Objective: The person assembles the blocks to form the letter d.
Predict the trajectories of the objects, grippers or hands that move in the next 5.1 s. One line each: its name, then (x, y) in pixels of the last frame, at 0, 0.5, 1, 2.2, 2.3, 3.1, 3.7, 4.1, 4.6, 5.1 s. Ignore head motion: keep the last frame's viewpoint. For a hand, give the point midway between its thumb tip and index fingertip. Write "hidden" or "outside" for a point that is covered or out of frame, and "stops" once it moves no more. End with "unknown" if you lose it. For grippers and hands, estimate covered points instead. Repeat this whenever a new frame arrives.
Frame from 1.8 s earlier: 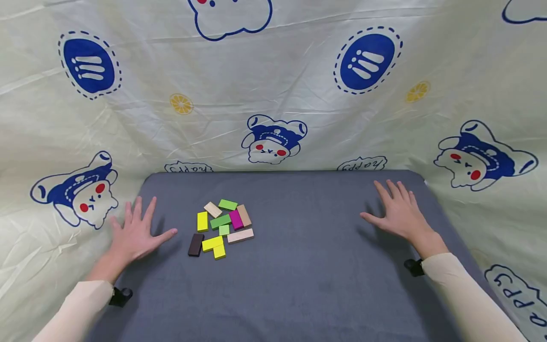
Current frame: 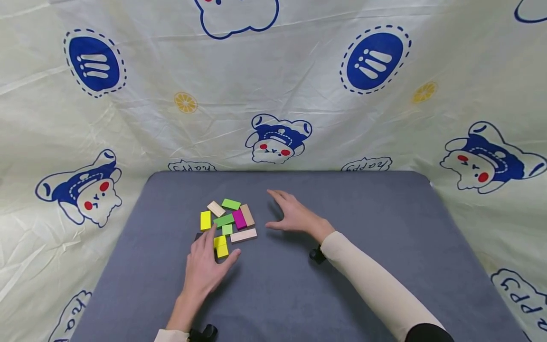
tan wooden block: (248, 215) (248, 215) (247, 214) (267, 217) (267, 217) (280, 216) (290, 214) (299, 210) (310, 203) (314, 199)
long pale wooden block: (244, 236) (244, 236) (244, 236) (245, 235) (244, 235) (248, 234) (252, 233) (270, 233) (286, 228) (300, 233)
left hand: (238, 236) (248, 241) (252, 243) (254, 232) (253, 232) (257, 230) (262, 232) (279, 231) (296, 228) (308, 231)
right hand: (277, 208) (264, 212) (260, 210) (276, 215) (276, 215) (288, 214) (298, 213) (308, 210) (319, 203) (323, 199)

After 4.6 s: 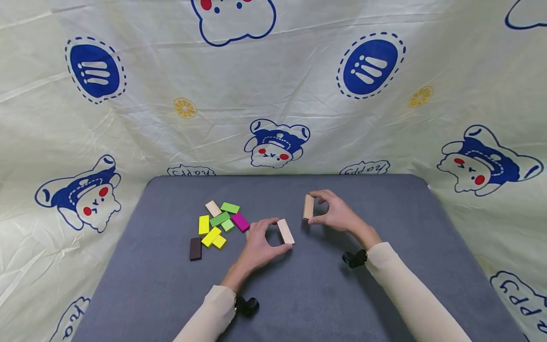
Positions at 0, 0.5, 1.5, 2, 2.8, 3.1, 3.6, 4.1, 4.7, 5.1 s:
tan wooden block: (309, 207) (313, 203) (303, 216) (302, 220) stops
long pale wooden block: (285, 232) (299, 236) (303, 245) stops
left hand: (295, 232) (307, 235) (310, 243) (311, 243) (312, 243) (311, 243) (297, 235) (269, 217) (252, 218) (253, 221)
right hand: (317, 206) (321, 202) (312, 214) (310, 218) (311, 217) (311, 216) (310, 227) stops

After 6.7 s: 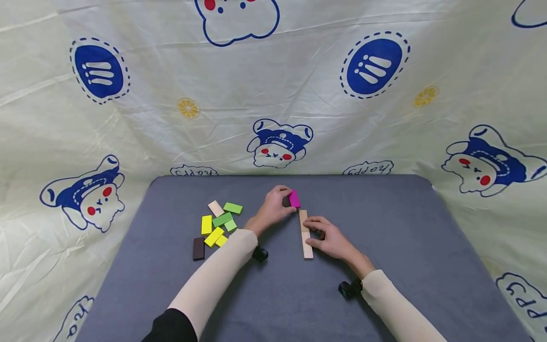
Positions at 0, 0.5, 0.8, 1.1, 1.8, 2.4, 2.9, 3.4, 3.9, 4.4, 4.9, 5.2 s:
left hand: (303, 199) (310, 200) (311, 202) (309, 201) (310, 201) (298, 200) (269, 203) (245, 207) (241, 203) (251, 203) (247, 208) (250, 209)

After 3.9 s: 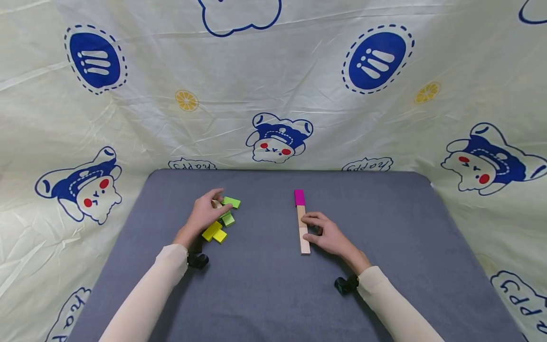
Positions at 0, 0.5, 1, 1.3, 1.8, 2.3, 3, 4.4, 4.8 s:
light green block: (232, 202) (234, 202) (236, 205) (238, 204) (254, 190) (278, 184) (291, 179) (300, 182) (299, 181)
left hand: (239, 198) (249, 197) (245, 203) (248, 203) (264, 190) (287, 183) (300, 178) (307, 181) (306, 179)

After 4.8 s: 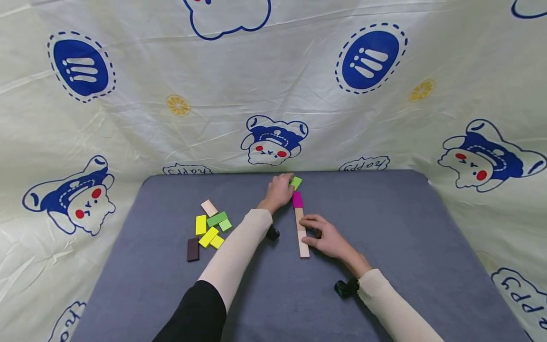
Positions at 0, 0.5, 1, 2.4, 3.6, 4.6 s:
left hand: (303, 181) (304, 186) (304, 188) (304, 200) (228, 201) (207, 239)

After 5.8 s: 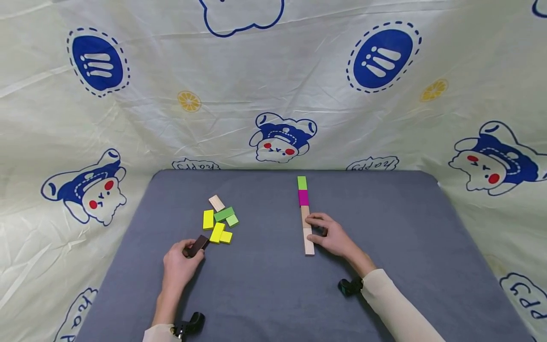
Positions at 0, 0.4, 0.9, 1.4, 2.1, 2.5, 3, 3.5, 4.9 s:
dark brown block: (198, 246) (195, 244) (213, 231) (256, 217) (281, 209) (286, 208) (289, 208) stops
left hand: (210, 244) (208, 242) (226, 228) (266, 215) (290, 207) (295, 206) (298, 206) (299, 205) (302, 202)

